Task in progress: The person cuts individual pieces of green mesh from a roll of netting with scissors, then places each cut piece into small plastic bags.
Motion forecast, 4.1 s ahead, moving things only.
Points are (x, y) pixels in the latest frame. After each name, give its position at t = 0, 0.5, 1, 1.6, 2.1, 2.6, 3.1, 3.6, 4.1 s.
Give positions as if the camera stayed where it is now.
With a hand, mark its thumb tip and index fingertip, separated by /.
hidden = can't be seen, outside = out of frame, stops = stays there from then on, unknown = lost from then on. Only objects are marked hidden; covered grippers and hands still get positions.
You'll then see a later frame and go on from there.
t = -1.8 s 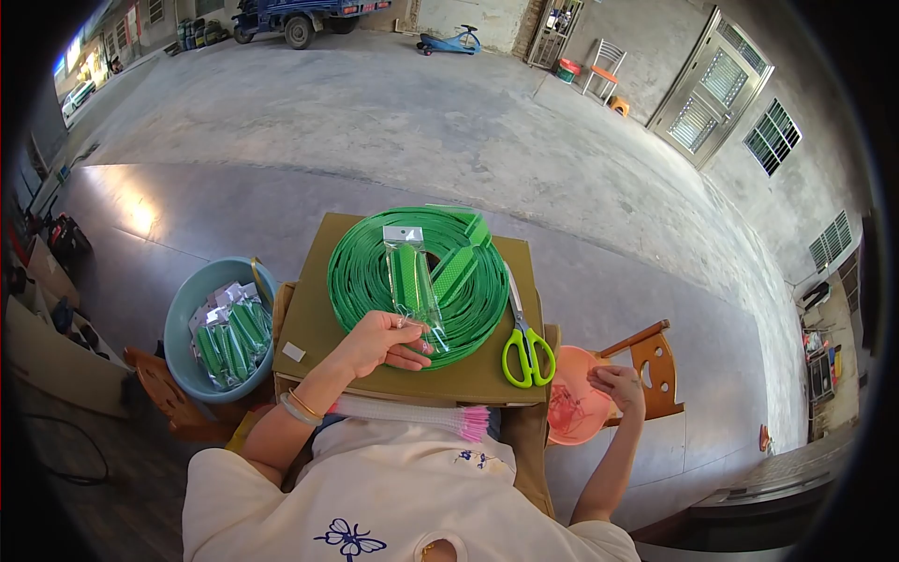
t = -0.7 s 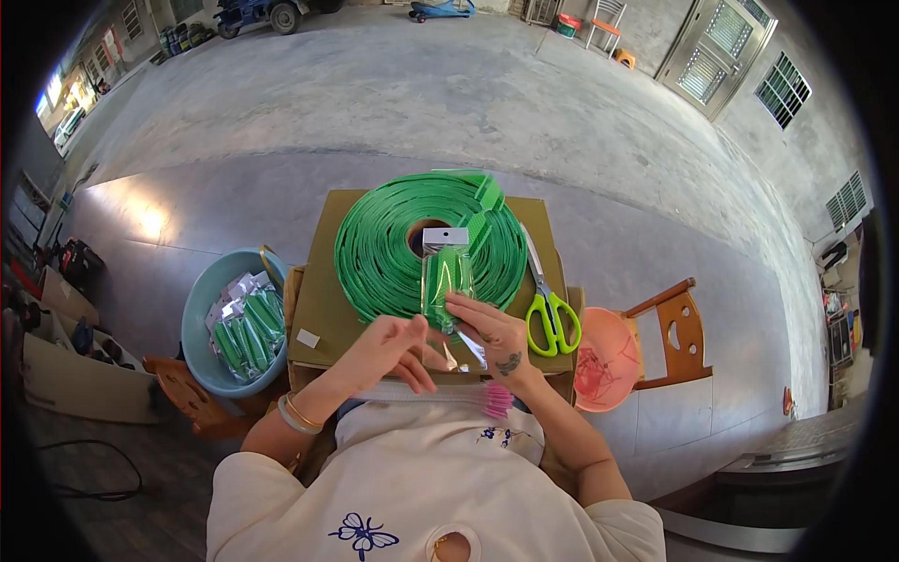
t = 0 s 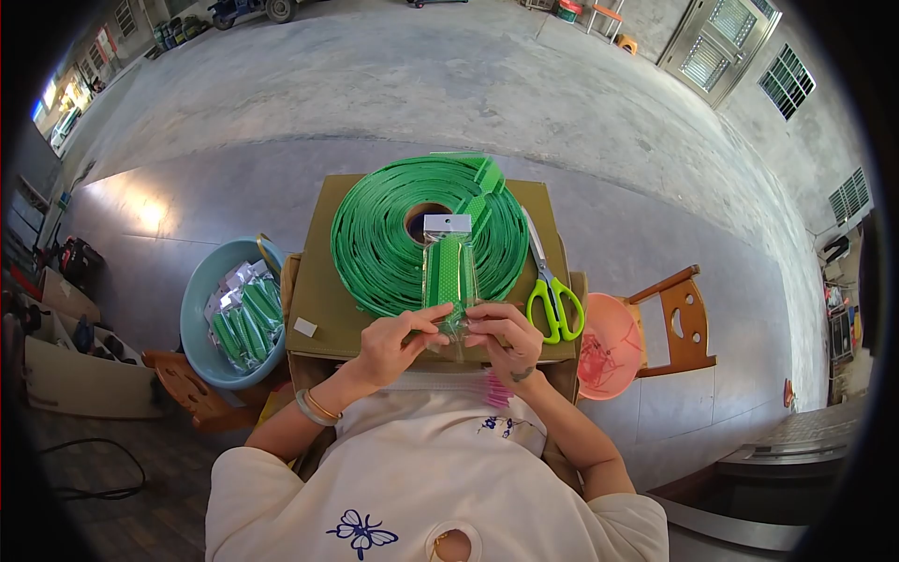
clear packet filled with green mesh: (448, 273) (450, 270) (448, 271) (452, 263) (464, 249) (207, 253) (254, 321) hidden hidden
green dotted mesh strip: (476, 212) (476, 212) (476, 212) (476, 212) (476, 212) (476, 212) (476, 212) (469, 224) (188, 145)
left hand: (439, 334)/(430, 329) (434, 324)/(426, 332) (432, 325)/(427, 332) (436, 330)/(428, 335) (449, 315)/(452, 321) (221, 279)/(225, 281) (272, 246)/(265, 233) (462, 228)/(434, 224) (160, 148)/(157, 165)
right hand: (471, 333)/(474, 326) (472, 329)/(475, 333) (473, 326)/(478, 327) (474, 313)/(493, 315) (481, 313)/(503, 315) (622, 325)/(627, 326) (622, 331)/(624, 330) (613, 326)/(615, 331) (613, 285)/(608, 299)

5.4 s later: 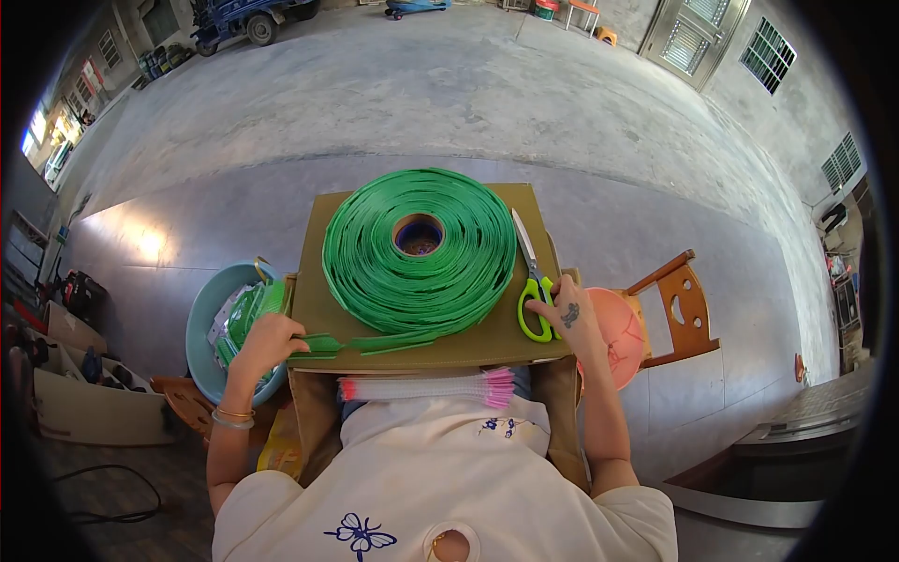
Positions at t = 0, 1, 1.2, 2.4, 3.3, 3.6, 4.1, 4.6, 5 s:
scissors with lime green handles: (535, 284) (576, 274) (584, 283) (478, 306) (550, 255) (536, 268) (542, 278) stops
green dotted mesh strip: (306, 343) (367, 358) (402, 269) (361, 296) (351, 265) (375, 206) (482, 201) (436, 249) (427, 233)
left hand: (316, 351)/(306, 341) (514, 303)/(504, 292) (464, 213)/(458, 214) (400, 246)/(399, 247) (365, 227)/(373, 221) (393, 156)/(403, 142) (457, 237)/(463, 226) (459, 237)/(475, 212) (455, 195)/(461, 180)
right hand: (532, 304)/(558, 293) (574, 285)/(573, 296) (612, 303)/(566, 320) (511, 331)/(477, 344) (551, 282)/(563, 275) (532, 274)/(543, 256) (570, 123)/(566, 126) (476, 181)/(467, 180) (472, 207)/(430, 163)

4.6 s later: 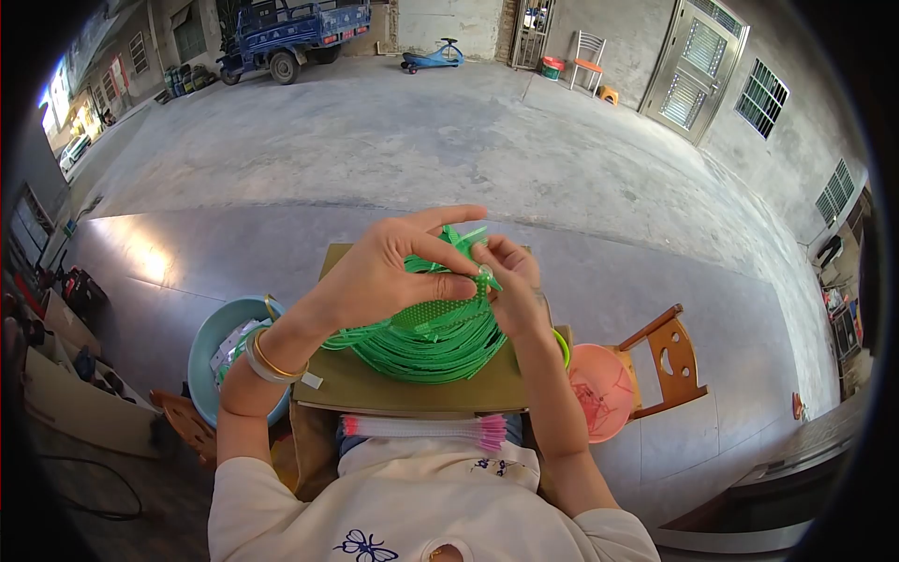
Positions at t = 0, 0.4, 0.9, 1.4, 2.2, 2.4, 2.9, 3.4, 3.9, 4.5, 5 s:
green dotted mesh strip: (442, 302) (435, 288) (537, 236) (534, 236) (428, 266) (433, 269) (434, 274) (434, 278) (544, 259) (470, 266) (501, 246)
left hand: (467, 292)/(481, 273) (466, 259)/(470, 246) (423, 294)/(449, 275) (383, 299)/(389, 293) (473, 215)/(470, 222) (463, 215)/(458, 221) (454, 229)/(447, 217) (456, 226)/(452, 212) (381, 320)/(389, 323) (505, 239)/(501, 225) (468, 251)/(473, 244)
right hand: (481, 246)/(473, 244) (478, 269)/(444, 228) (577, 211)/(550, 180) (572, 206)/(554, 191) (430, 238)/(403, 239) (425, 243)/(405, 247) (418, 263)/(402, 260) (425, 253)/(409, 260) (593, 225)/(582, 209) (552, 210)/(479, 200) (502, 221)/(495, 216)

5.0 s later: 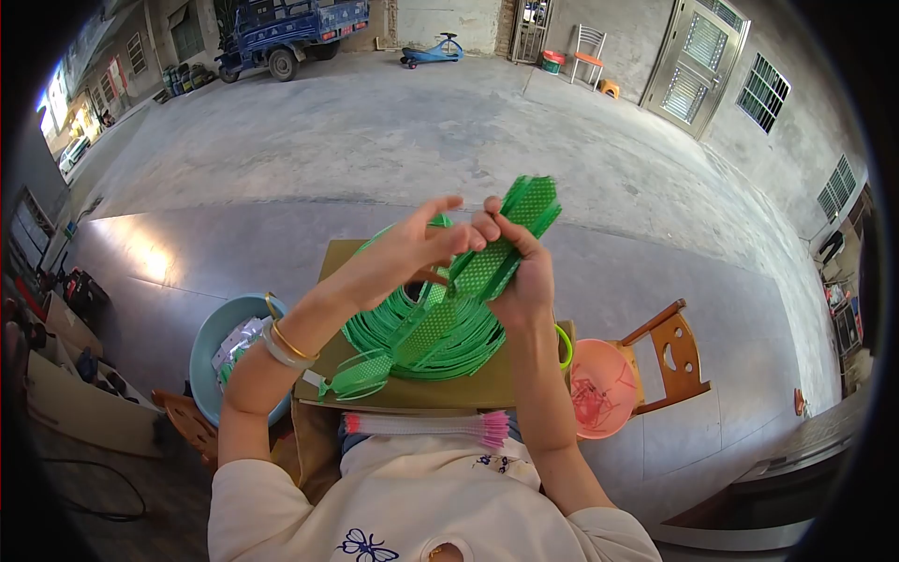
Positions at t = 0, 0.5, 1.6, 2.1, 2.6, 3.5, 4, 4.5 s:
green dotted mesh strip: (503, 242) (541, 256) (460, 297) (454, 264) (455, 316) (495, 272) (490, 291) (507, 273)
left hand: (469, 248)/(474, 240) (354, 357)/(364, 351) (459, 246)/(465, 229) (442, 233)/(444, 216) (437, 286)/(449, 262) (421, 282)/(437, 258) (452, 329)/(463, 321) (463, 328)/(457, 285)
right hand: (503, 217)/(496, 211) (560, 218)/(559, 208) (437, 321)/(417, 308) (462, 287)/(459, 264) (449, 292)/(449, 271) (497, 259)/(472, 250) (501, 261)/(467, 246) (509, 263)/(494, 255)

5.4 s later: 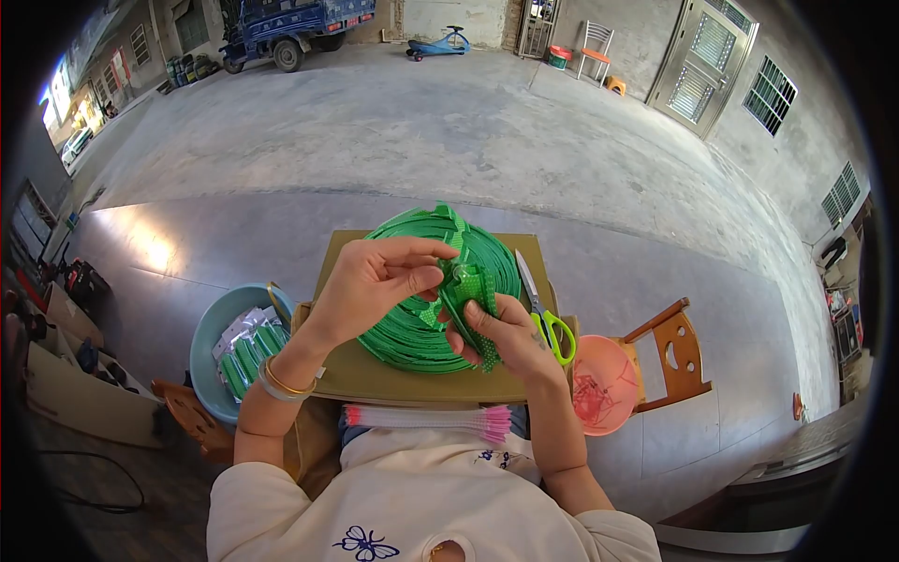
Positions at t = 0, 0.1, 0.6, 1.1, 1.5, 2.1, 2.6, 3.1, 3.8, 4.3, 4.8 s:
green dotted mesh strip: (471, 306) (468, 309) (461, 308) (452, 312) (452, 310) (450, 315) (449, 324) (449, 332) (453, 336) (440, 340) (509, 285)
left hand: (433, 274)/(446, 242) (430, 270)/(444, 254) (429, 297)/(441, 277) (430, 288)/(428, 274) (429, 293)/(423, 282) (426, 290)/(423, 282) (422, 297)/(420, 290) (423, 297)/(422, 289) (437, 307)/(444, 282) (418, 300)/(432, 285) (428, 424)/(436, 415)
right hand: (467, 301)/(442, 317) (465, 306)/(439, 321) (457, 310)/(445, 324) (451, 312)/(445, 323) (448, 313)/(445, 323) (447, 319)/(443, 324) (440, 327)/(429, 317) (443, 336)/(431, 330) (443, 334)/(434, 336) (436, 346)/(426, 350) (505, 284)/(487, 299)

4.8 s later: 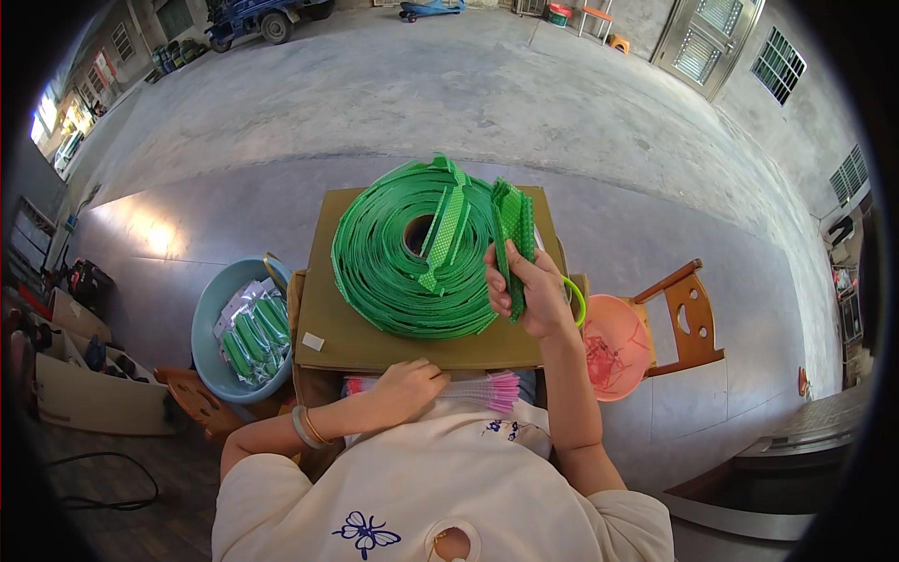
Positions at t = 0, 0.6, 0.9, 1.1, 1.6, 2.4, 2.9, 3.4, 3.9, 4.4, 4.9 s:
green dotted mesh strip: (513, 242) (521, 239) (531, 239) (462, 263) (498, 231) (446, 275) (450, 260) (441, 283) (450, 267) (445, 250) (445, 255)
clear plastic bag with white header: hidden (437, 388) (427, 278) (411, 232) (445, 234) (400, 204) (403, 197) (410, 215) (428, 207) (429, 181) (410, 188)
left hand: (432, 394)/(440, 384) (430, 382)/(417, 379) (400, 301)/(392, 282) (393, 227)/(376, 192) (420, 281)/(452, 246) (394, 215)/(398, 189) (418, 246)/(425, 198) (415, 285)/(454, 269) (416, 263)/(441, 248) (417, 263)/(443, 241) (427, 275)/(456, 259)
right hand: (509, 240)/(489, 257) (520, 237)/(496, 252) (527, 239)/(499, 250) (471, 261)/(454, 272) (498, 223)/(481, 231) (447, 276)/(436, 300) (445, 256)/(429, 269) (439, 276)/(429, 294) (438, 267)/(433, 284) (445, 267)/(433, 285) (453, 271)/(441, 291)

